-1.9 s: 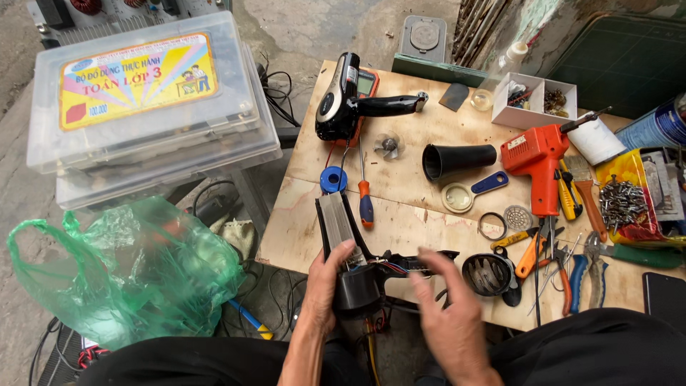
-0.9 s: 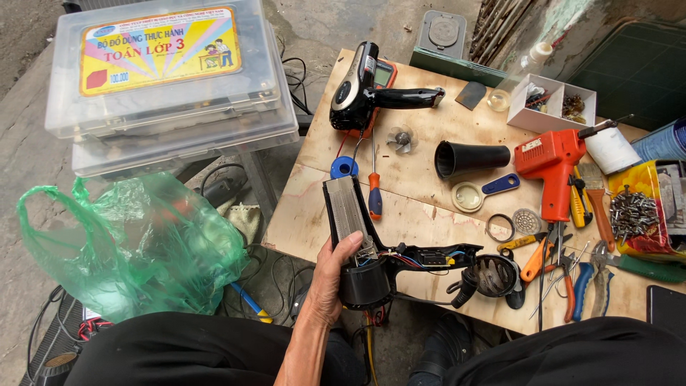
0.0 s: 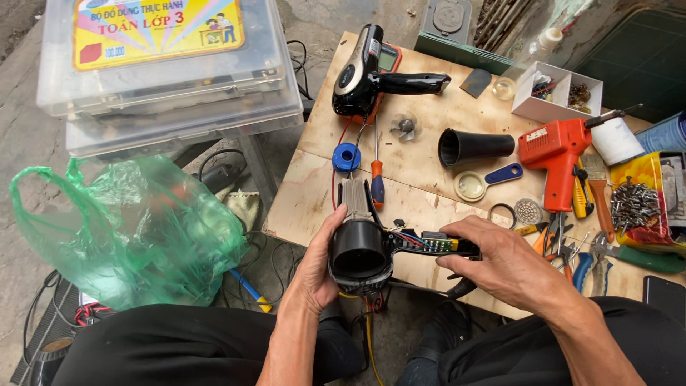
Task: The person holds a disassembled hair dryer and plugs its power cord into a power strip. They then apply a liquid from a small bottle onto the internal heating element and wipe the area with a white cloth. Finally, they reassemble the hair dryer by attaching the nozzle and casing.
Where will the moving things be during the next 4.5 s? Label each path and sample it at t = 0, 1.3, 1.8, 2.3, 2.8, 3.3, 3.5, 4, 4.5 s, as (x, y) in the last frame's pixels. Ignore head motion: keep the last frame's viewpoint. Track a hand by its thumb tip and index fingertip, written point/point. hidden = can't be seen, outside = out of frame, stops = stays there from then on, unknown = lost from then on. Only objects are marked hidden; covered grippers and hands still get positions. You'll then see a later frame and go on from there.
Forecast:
disassembled black hair dryer: (360, 238) (366, 238) (366, 237) (366, 237) (365, 232) (353, 230) stops
left hand: (346, 207)/(355, 216) (350, 208)/(366, 214) (349, 207)/(365, 216) (348, 207)/(363, 216) (350, 213)/(364, 215) (336, 212)/(352, 215) (330, 212)/(346, 213) (336, 221)/(348, 218) (358, 227)/(344, 213)
right hand: (444, 261)/(441, 233) (447, 255)/(443, 240) (446, 255)/(440, 242) (445, 255)/(440, 246) (444, 254)/(443, 236) (433, 245)/(430, 222) (431, 244)/(426, 222) (426, 240)/(426, 214) (423, 231)/(416, 197)

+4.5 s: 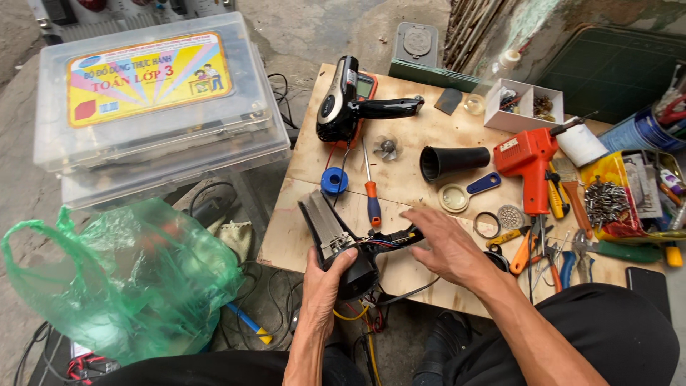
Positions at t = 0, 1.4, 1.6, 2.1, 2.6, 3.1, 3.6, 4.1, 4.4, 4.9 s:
disassembled black hair dryer: (345, 252) (325, 251) (325, 256) (347, 266) (345, 265) (345, 264) (338, 236) (306, 238) (298, 246) (305, 228)
blue solder spool: (334, 180) (334, 180) (334, 180) (334, 180) (334, 180) (334, 180) (334, 180) (334, 180) (334, 181) (363, 183)
left hand: (350, 250)/(336, 237) (336, 276)/(306, 213) (337, 290)/(307, 231) (361, 295)/(340, 249) (361, 291)/(342, 249) (360, 289)/(338, 242) (352, 260)/(316, 213) (317, 247)/(290, 219) (301, 252)/(282, 228) (310, 230)/(286, 209)
right hand: (413, 247)/(404, 215) (465, 275)/(460, 245) (455, 256)/(428, 250) (440, 256)/(439, 230) (420, 255)/(436, 226) (418, 250)/(434, 226) (433, 233)/(433, 227) (403, 221)/(395, 215) (338, 203)/(334, 188) (371, 203)/(360, 198)

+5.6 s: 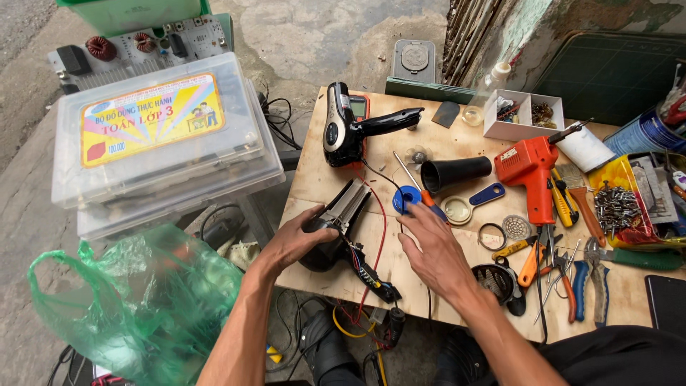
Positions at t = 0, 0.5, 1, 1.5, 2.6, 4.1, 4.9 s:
disassembled black hair dryer: (334, 231) (329, 244) stops
black power cord with plug: (393, 327) (393, 327) (393, 327) (406, 321) (383, 325) (390, 327) (374, 232)
left hand: (342, 231)/(322, 203) (280, 290)/(300, 302) (365, 336)/(358, 325) (390, 337)/(379, 337) (355, 313)/(359, 326) (366, 340)/(361, 343) (188, 327)/(185, 317)
right hand: (402, 239)/(398, 221) (418, 288)/(407, 276) (419, 302)/(411, 290) (416, 358)/(411, 355) (396, 329)/(384, 330) (392, 368)/(385, 315) (634, 260)/(612, 256)

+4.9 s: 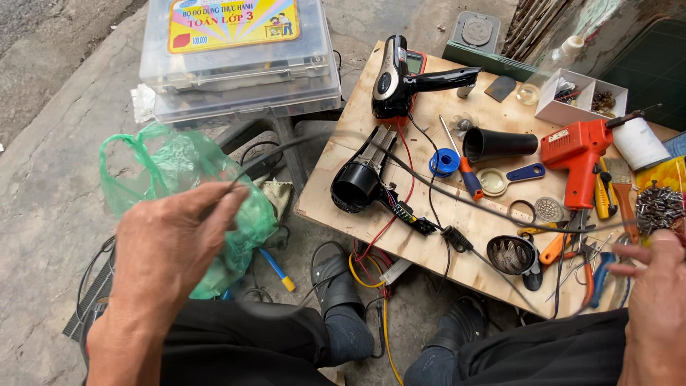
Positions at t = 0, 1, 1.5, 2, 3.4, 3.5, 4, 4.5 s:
black power cord with plug: (413, 172) (544, 159) (496, 11) (469, 355) (479, 289) (473, 282) (426, 267) (374, 291)
white power strip: (396, 271) (396, 271) (396, 271) (396, 271) (397, 269) (393, 270) (363, 288) (344, 261)
left hand: (246, 197)/(242, 192) (510, 12)/(503, 44) outside outside (397, 285)/(386, 266) (391, 285)/(383, 270) (352, 270)/(377, 282) (325, 250)/(357, 256)

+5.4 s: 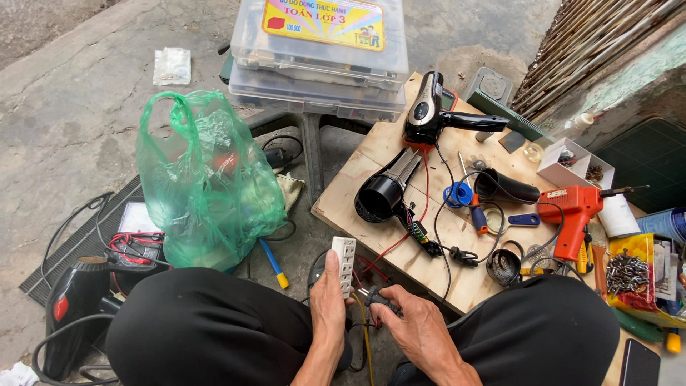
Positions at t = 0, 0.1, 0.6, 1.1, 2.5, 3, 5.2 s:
black power cord with plug: (377, 297) (378, 293) (384, 279) (371, 282) (363, 278) (364, 278) (539, 189)
white power strip: (343, 266) (337, 266) (339, 259) (331, 256) (347, 254) (344, 253) (374, 253)
left hand: (331, 257)/(345, 261) (326, 257)/(338, 261) (322, 249)/(349, 250) (310, 245)/(332, 237) (331, 244)/(353, 250) (328, 243)/(349, 248) (408, 194)/(385, 197)
right hand: (374, 308)/(380, 294) (374, 302)/(379, 290) (393, 283)/(388, 287) (368, 287)/(370, 280) (359, 284)/(362, 287) (362, 285)/(365, 290) unknown

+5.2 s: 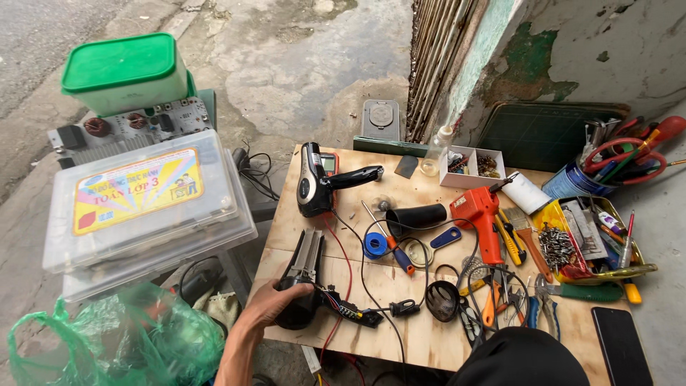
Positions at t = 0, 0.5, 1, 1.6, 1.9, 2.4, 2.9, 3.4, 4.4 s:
disassembled black hair dryer: (301, 287) (299, 299) (309, 309) (308, 294) (309, 299) (314, 302) stops
small clear bottle with white nozzle cap: (438, 147) (438, 147) (438, 147) (461, 143) (423, 238) (407, 344) (422, 336) (424, 350) (397, 332)
left hand: (310, 285)/(300, 289) (305, 291)/(292, 300) (322, 320)/(299, 312) (317, 302)/(296, 300) (323, 313)/(297, 305) (332, 330)/(298, 295) (336, 334)/(297, 292) (340, 341)/(293, 296) (346, 338)/(293, 297)

